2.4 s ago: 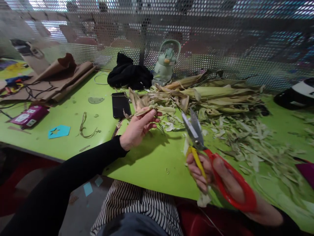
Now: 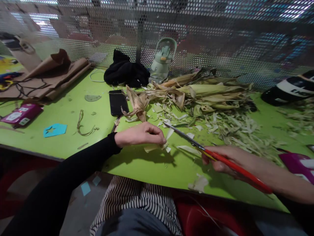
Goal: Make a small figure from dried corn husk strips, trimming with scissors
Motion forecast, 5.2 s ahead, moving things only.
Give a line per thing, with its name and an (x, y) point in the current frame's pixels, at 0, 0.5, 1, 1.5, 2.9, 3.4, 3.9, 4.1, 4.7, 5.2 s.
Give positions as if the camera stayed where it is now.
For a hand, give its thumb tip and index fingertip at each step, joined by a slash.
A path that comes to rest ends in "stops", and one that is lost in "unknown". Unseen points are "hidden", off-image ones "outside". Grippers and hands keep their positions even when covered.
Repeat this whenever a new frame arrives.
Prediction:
red and yellow handled scissors: (206, 151) (198, 127) (188, 130) (185, 134) hidden (198, 131) (210, 132) stops
small corn husk figure: (161, 142) (149, 109) (149, 108) (152, 110) (162, 131) (157, 118) (167, 113) (176, 112) (177, 117) (179, 118)
narrow pale corn husk strip: (189, 150) (180, 137) (171, 136) (166, 137) hidden (190, 139) hidden hidden hidden hidden
left hand: (169, 142)/(162, 148) (153, 108)/(154, 108) (153, 107)/(152, 107) (154, 108)/(151, 107) (163, 133)/(159, 137) (161, 117)/(159, 121) (173, 111)/(169, 108) (180, 113)/(175, 111) (182, 111)/(176, 111) (185, 112)/(178, 118)
right hand: (207, 162)/(214, 160) (199, 130)/(189, 139) (187, 135)/(179, 141) (188, 138)/(177, 145) unknown

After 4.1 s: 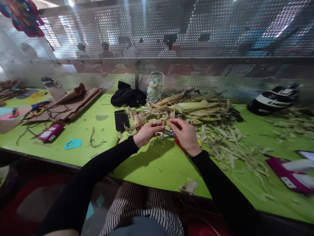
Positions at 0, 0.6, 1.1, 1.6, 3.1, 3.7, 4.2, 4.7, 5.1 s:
small corn husk figure: (163, 126) (165, 130) stops
left hand: (167, 127)/(163, 125) (168, 125)/(164, 126) (169, 126)/(166, 130) (164, 129)/(162, 129) (163, 129)/(161, 130) (162, 130)/(162, 128) (157, 125)/(160, 126) (157, 125)/(160, 124) (162, 129)/(161, 129)
right hand: (167, 122)/(166, 122) (167, 127)/(168, 130) (166, 126)/(169, 131) (165, 128)/(168, 130) (163, 130)/(164, 130) (163, 129)/(164, 129) (164, 128)/(166, 128) (167, 125)/(167, 127) (166, 126)/(167, 129)

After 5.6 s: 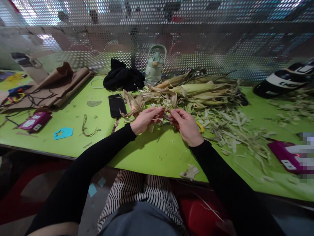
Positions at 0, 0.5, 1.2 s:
small corn husk figure: (164, 116) (163, 118) (158, 114)
right hand: (170, 109)/(169, 113) (182, 126)/(184, 126) unknown

